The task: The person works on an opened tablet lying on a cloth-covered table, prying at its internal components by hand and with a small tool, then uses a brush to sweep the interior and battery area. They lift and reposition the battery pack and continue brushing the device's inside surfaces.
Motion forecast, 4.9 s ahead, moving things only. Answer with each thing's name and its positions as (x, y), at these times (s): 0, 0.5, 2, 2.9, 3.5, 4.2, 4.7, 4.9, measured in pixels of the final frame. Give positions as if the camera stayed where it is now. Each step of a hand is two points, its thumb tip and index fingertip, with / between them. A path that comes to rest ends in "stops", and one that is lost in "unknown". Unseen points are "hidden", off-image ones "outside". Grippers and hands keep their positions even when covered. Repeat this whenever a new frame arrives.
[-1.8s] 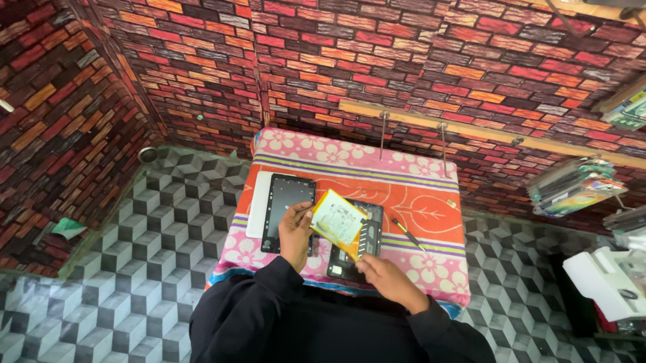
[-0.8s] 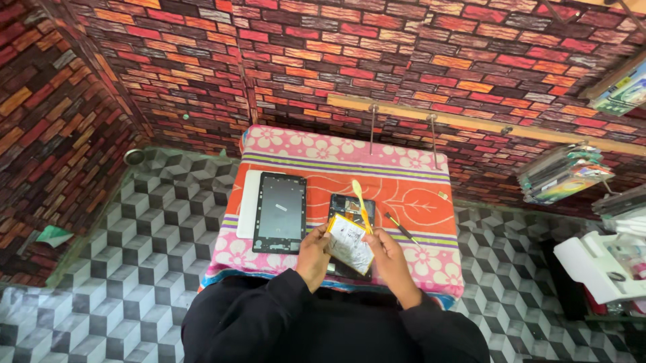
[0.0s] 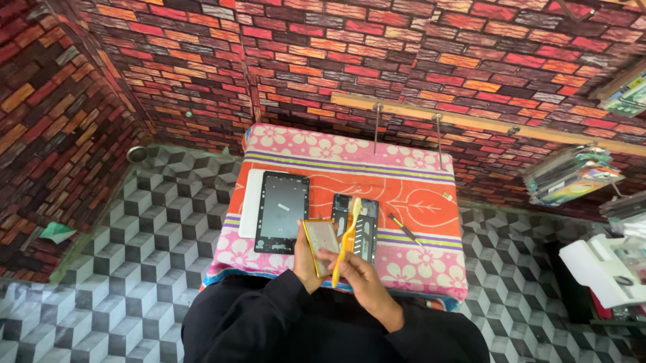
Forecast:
yellow-edged battery pack: (323, 246) (317, 225) (322, 238) (320, 240) (321, 229) (311, 214) (307, 210) (307, 210)
yellow toothbrush: (345, 242) (328, 265) (357, 226) (353, 229) (364, 216) (351, 231) (342, 242) (333, 248)
left hand: (297, 219)/(332, 218) (282, 201)/(318, 190) (326, 221)/(327, 194) (328, 224)/(330, 194) (299, 203)/(329, 196) (284, 197)/(300, 197) (280, 200)/(294, 194) (280, 201)/(294, 197)
right hand: (341, 261)/(331, 270) (342, 279)/(341, 290) (373, 242)/(371, 256) (367, 243)/(367, 257) (376, 235)/(371, 247) (366, 247)/(367, 260) (355, 254)/(355, 258) (347, 261)/(351, 264)

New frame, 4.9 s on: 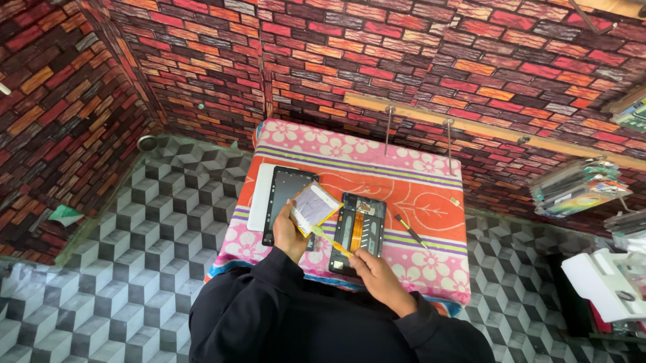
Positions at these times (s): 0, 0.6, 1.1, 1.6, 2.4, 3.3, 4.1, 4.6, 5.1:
yellow-edged battery pack: (314, 208) (323, 216) (304, 216) (325, 226) (334, 238) (334, 234) (316, 214) (318, 214) (303, 198)
yellow toothbrush: (338, 247) (360, 232) (358, 236) (348, 259) (383, 230) (393, 216) (376, 228) (370, 257) (372, 240)
left hand: (288, 197)/(302, 194) (286, 193)/(315, 182) (278, 194)/(312, 189) (325, 200)/(330, 212) (330, 201)/(322, 204) (321, 197)/(319, 196) (287, 191)/(311, 190) (286, 191)/(307, 189) (294, 198)/(285, 190)
right hand: (351, 260)/(355, 263) (376, 244)/(374, 253) (375, 246)/(373, 257) (367, 262)/(364, 268) (400, 238)/(394, 244) (409, 226)/(406, 233) (390, 232)/(393, 240) (385, 257)/(386, 260) (388, 242)/(389, 245)

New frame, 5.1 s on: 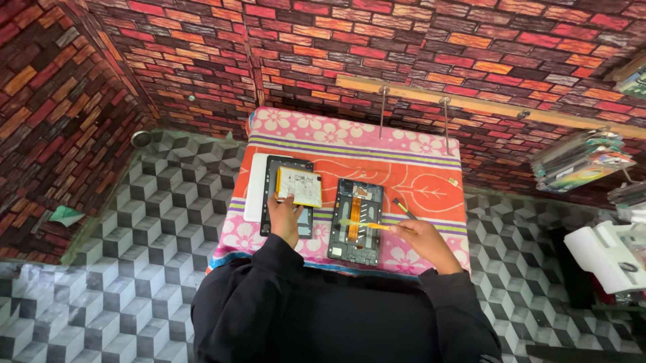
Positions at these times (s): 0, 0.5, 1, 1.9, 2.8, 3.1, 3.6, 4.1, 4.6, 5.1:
yellow toothbrush: (371, 225) (392, 212) (401, 224) (387, 259) (366, 265) (368, 268) (380, 271) (355, 264) (343, 264) (358, 264)
left hand: (291, 186)/(281, 179) (342, 222)/(326, 184) (347, 265)/(341, 211) (354, 269)/(336, 224) (343, 277)/(334, 232) (336, 274)/(328, 232) (339, 271)/(327, 234) (338, 268)/(329, 233) (336, 258)/(331, 233) (336, 253)/(334, 232)
right hand: (387, 226)/(388, 229) (404, 215)/(408, 217) (413, 226)/(413, 231) (399, 275)/(394, 257) (371, 277)/(372, 259) (373, 279)/(376, 263) (386, 285)/(388, 268) (362, 280)/(363, 263) (349, 278)/(348, 261) (363, 278)/(363, 260)

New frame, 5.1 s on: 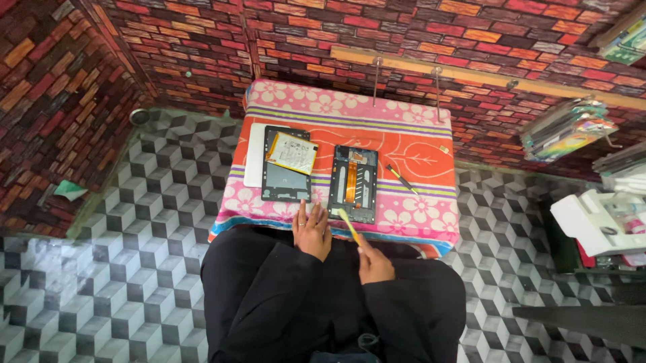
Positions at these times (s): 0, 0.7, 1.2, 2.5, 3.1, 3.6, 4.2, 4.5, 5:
yellow toothbrush: (353, 231) (353, 196) (350, 167) (401, 219) (399, 187) (395, 175) (366, 175) (372, 166) (352, 168)
left hand: (333, 220)/(330, 200) (338, 219)/(339, 202) (338, 219)/(338, 200) (356, 233)/(343, 210) (365, 264)/(367, 252) (364, 260)/(365, 253) (365, 265)/(364, 257) stops
right hand: (358, 244)/(358, 227) (359, 204)/(354, 192) (350, 169)/(348, 160) (401, 217)/(392, 212) (408, 191)/(406, 185) (402, 180)/(403, 172) (382, 180)/(377, 168) (380, 173)/(377, 162) (364, 175)/(362, 165)

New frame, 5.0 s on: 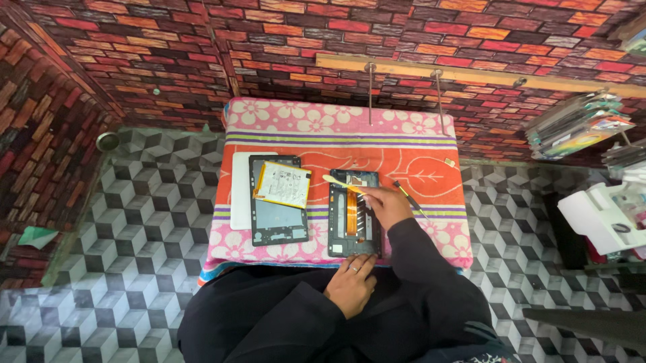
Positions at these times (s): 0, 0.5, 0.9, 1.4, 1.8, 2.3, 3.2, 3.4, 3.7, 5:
yellow toothbrush: (349, 187) (369, 180) (390, 177) (393, 185) (406, 180) (392, 186) (369, 188) (380, 181) (358, 192) (365, 184)
right hand: (364, 193)/(360, 182) (378, 186)/(379, 175) (398, 185)/(397, 176) (403, 191)/(403, 182) (414, 188)/(415, 179) (404, 193)/(404, 184) (383, 195)/(381, 182) (387, 191)/(386, 178) (373, 199)/(369, 187) (375, 191)/(374, 181)

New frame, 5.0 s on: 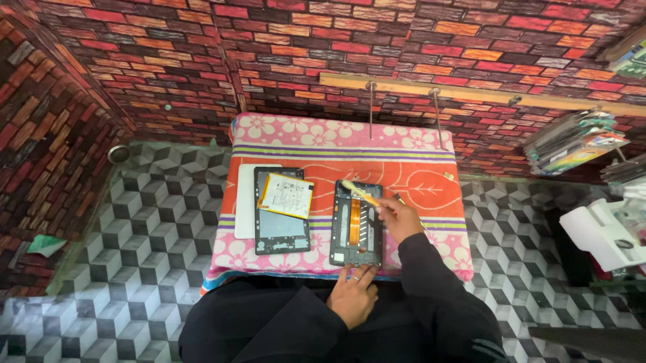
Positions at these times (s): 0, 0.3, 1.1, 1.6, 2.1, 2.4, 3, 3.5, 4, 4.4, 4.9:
yellow toothbrush: (366, 197) (386, 191) (408, 194) (401, 212) (403, 233) (403, 252) (398, 263) (359, 222) (358, 220) (358, 238) (359, 264)
left hand: (376, 300)/(373, 290) (377, 299)/(374, 290) (379, 297)/(374, 288) (382, 296)/(377, 286) (381, 293)/(376, 282) (380, 292)/(375, 281) (385, 296)/(379, 292) (378, 303)/(374, 293) (370, 294)/(360, 282) stops
right hand: (376, 204)/(375, 194) (393, 197)/(393, 187) (413, 200)/(413, 195) (413, 218)/(407, 210) (415, 238)/(406, 232) (421, 254)/(408, 250) (412, 262)/(401, 258) (373, 229)/(367, 221) (370, 226)/(366, 220) (371, 241)/(364, 236) (376, 264)/(368, 260)

